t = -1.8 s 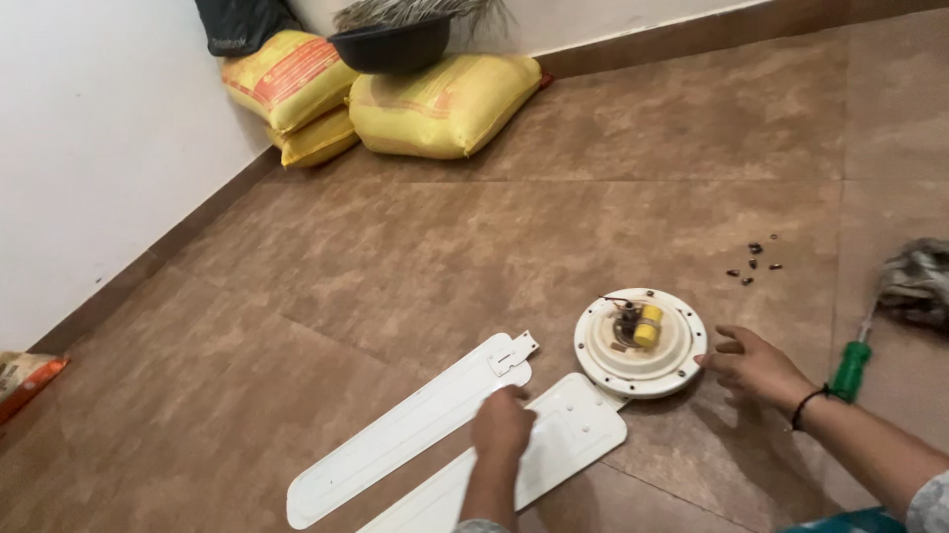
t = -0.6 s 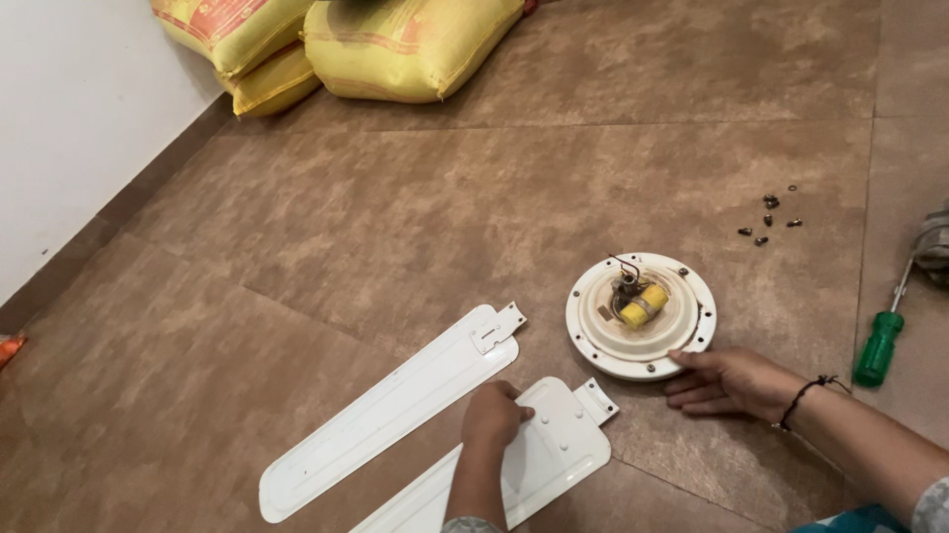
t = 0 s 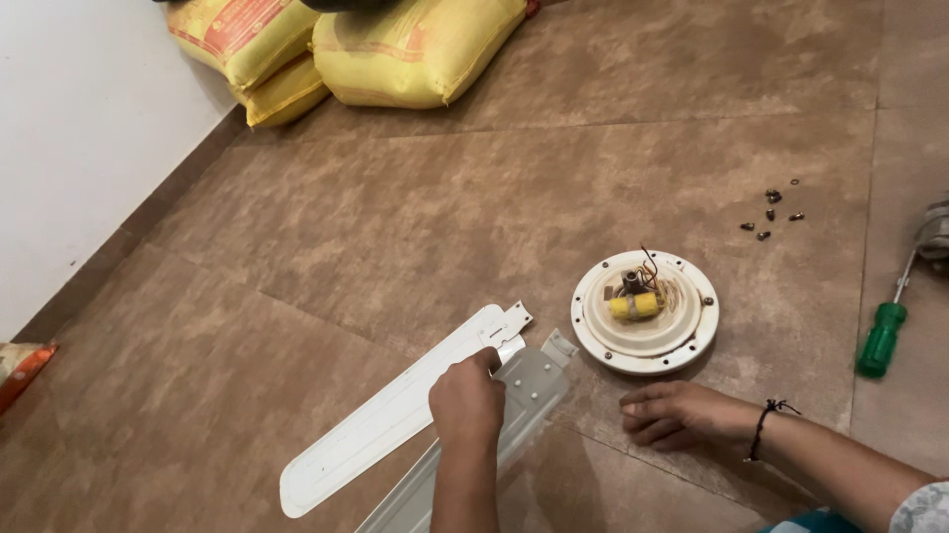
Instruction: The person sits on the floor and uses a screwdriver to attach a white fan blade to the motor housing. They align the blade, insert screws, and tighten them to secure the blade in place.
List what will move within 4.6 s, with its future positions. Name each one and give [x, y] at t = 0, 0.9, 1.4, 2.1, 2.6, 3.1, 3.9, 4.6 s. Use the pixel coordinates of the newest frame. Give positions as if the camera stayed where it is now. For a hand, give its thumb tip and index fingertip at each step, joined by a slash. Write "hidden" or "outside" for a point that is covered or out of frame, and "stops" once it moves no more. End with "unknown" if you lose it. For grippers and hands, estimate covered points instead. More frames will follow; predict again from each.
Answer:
white fan blade: [474, 452] [474, 430] [488, 443] [481, 457] [510, 448] [523, 447] [528, 451] [535, 444]
round white fan motor housing: [645, 311] [645, 312] [642, 308] [639, 308] [639, 308] [639, 308] [635, 299] [632, 297]
left hand: [493, 386]/[496, 370] [554, 393]/[558, 379] [575, 413]/[580, 403] [590, 441]/[588, 433] [515, 404]/[501, 388] [514, 407]/[501, 397] [511, 403]/[501, 394] [516, 400]/[507, 389]
right hand: [629, 400]/[626, 404] [690, 330]/[682, 357] [676, 337]/[669, 367] [606, 400]/[598, 390] [612, 404]/[608, 389] [620, 400]/[609, 388] [643, 334]/[630, 341] [638, 339]/[623, 348]

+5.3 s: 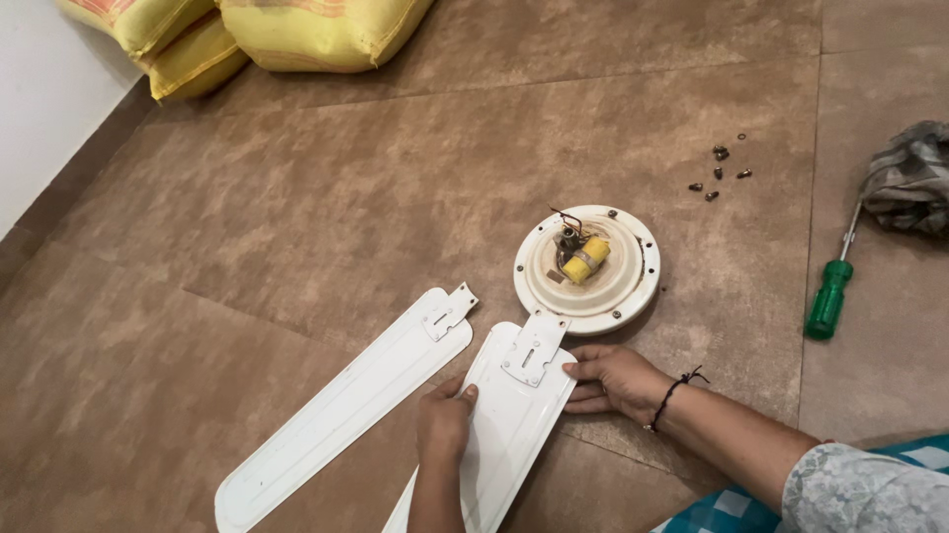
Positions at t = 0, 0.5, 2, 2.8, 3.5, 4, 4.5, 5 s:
white fan blade: [497, 437] [488, 434] hidden hidden hidden hidden hidden [470, 396]
small dark metal screw: [712, 195] [712, 195] [712, 195] [712, 195] [735, 187] hidden hidden hidden
left hand: [472, 388]/[466, 378] [470, 389]/[456, 377] [696, 195]/[682, 190] [696, 204]/[685, 194] [743, 195]/[733, 191] [746, 150]/[745, 142] [731, 150]/[728, 150] [768, 139]/[759, 137]
right hand: [567, 365]/[554, 367] [563, 364]/[558, 366] [792, 181]/[783, 167] [787, 164]/[775, 156] [774, 182]/[760, 192] [831, 156]/[810, 159] [820, 164]/[799, 163] [769, 162]/[746, 165]

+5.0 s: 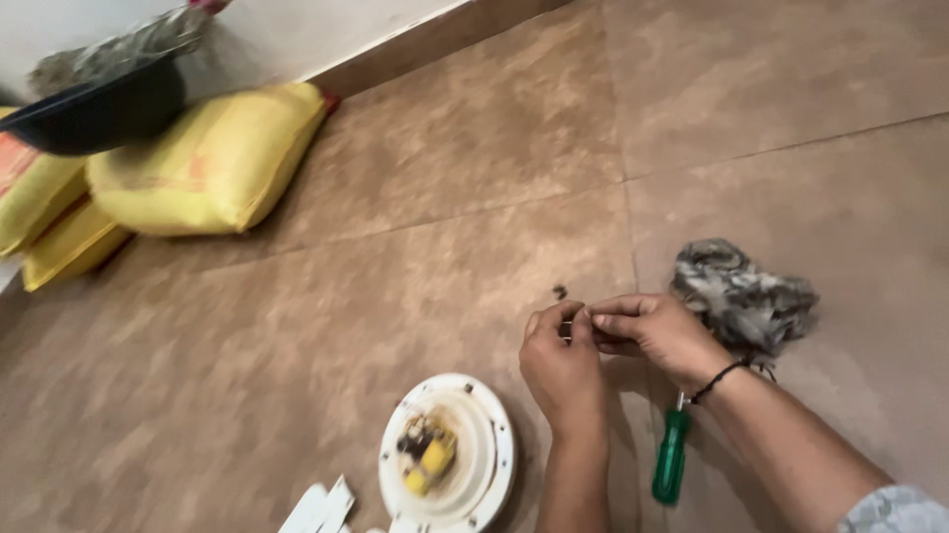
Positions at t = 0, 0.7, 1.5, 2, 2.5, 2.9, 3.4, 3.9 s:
white fan blade: [371, 529] [371, 529] [371, 529] [371, 529] outside outside outside outside
round white fan motor housing: [446, 455] [446, 455] [446, 455] [446, 455] [446, 455] [446, 455] [446, 455] [463, 444]
left hand: [582, 313]/[577, 308] outside outside outside outside outside outside outside
right hand: [603, 315]/[588, 313] outside outside outside/[506, 530] outside outside outside [492, 488]/[497, 491]

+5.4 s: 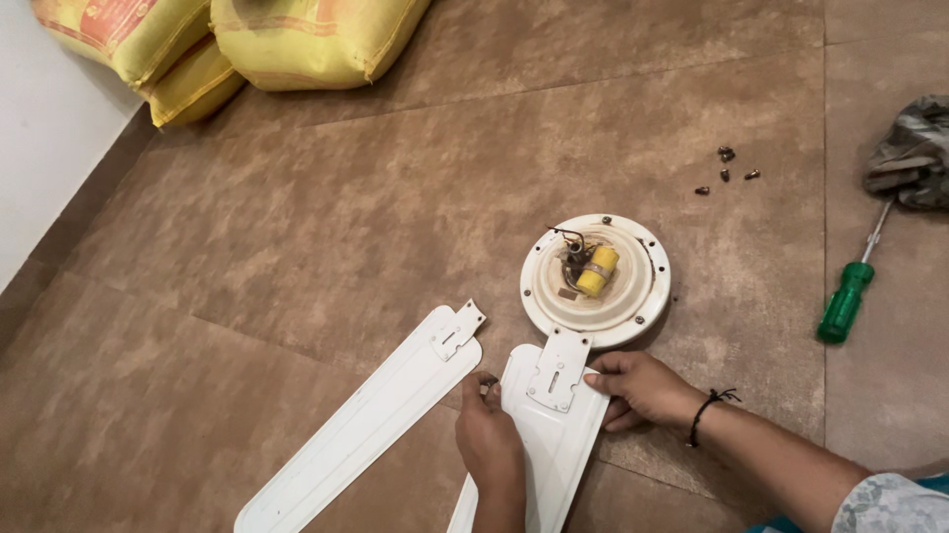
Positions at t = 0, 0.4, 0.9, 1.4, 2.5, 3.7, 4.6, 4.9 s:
white fan blade: [540, 447] [542, 445] [554, 432] [562, 424] stops
small dark metal screw: [488, 385] [486, 383] [538, 328] [547, 325] [539, 325] [543, 326] hidden hidden
left hand: [493, 389]/[495, 384] [492, 382]/[491, 376] [522, 342]/[529, 318] [531, 339]/[538, 314] [527, 339]/[535, 314] [531, 341]/[539, 315] [539, 337]/[542, 313] [537, 333]/[540, 314]

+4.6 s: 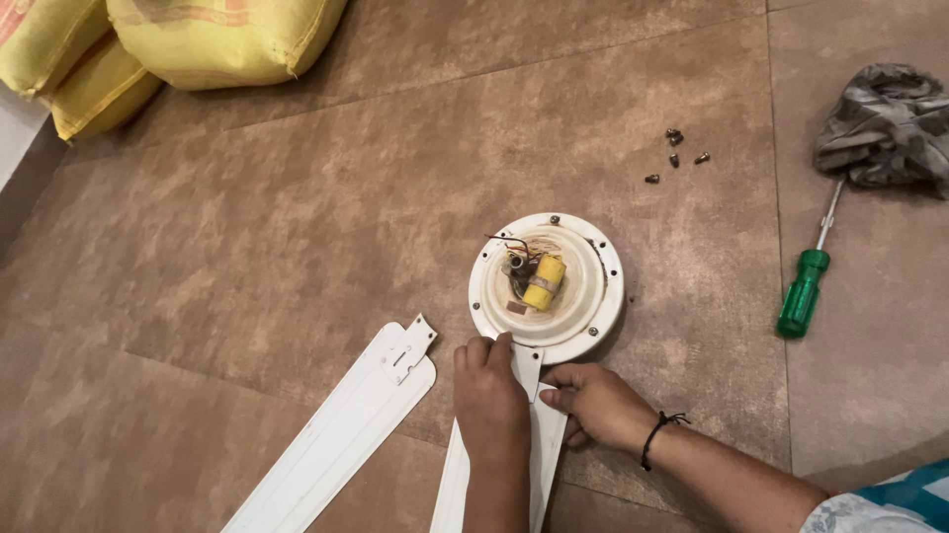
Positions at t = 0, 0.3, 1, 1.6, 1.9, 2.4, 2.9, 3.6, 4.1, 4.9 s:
left hand: [501, 362]/[503, 335] [499, 358]/[501, 336] [501, 359]/[503, 347] [493, 354]/[500, 324] [494, 352]/[503, 338] [497, 358]/[509, 339] [502, 345]/[494, 348] stops
right hand: [544, 391]/[539, 402] [543, 389]/[538, 399] [542, 384]/[537, 395] [544, 384]/[533, 385] [543, 384]/[531, 387] [544, 384]/[532, 387] [541, 385]/[530, 386] [542, 385]/[530, 387] [544, 381]/[531, 383] [542, 380]/[533, 379]

